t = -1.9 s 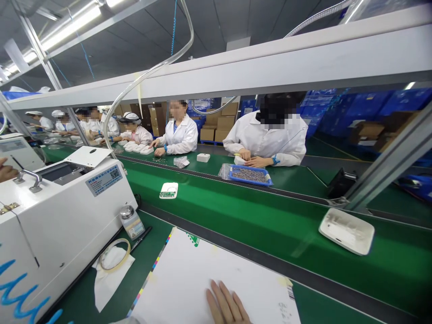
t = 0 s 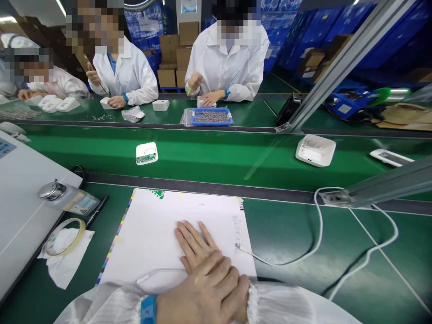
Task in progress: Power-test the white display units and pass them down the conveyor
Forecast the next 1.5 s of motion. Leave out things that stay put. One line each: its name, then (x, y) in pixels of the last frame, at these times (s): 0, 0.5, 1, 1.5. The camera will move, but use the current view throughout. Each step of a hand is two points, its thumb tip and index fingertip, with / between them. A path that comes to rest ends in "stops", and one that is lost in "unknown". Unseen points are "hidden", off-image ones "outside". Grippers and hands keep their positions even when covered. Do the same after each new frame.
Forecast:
left hand: (239, 293)/(248, 278) (241, 293)/(247, 277) (215, 268)/(226, 265) (199, 228)/(201, 236)
right hand: (182, 249)/(174, 230) (182, 250)/(174, 230) (195, 231)/(198, 237) (205, 215)/(204, 220)

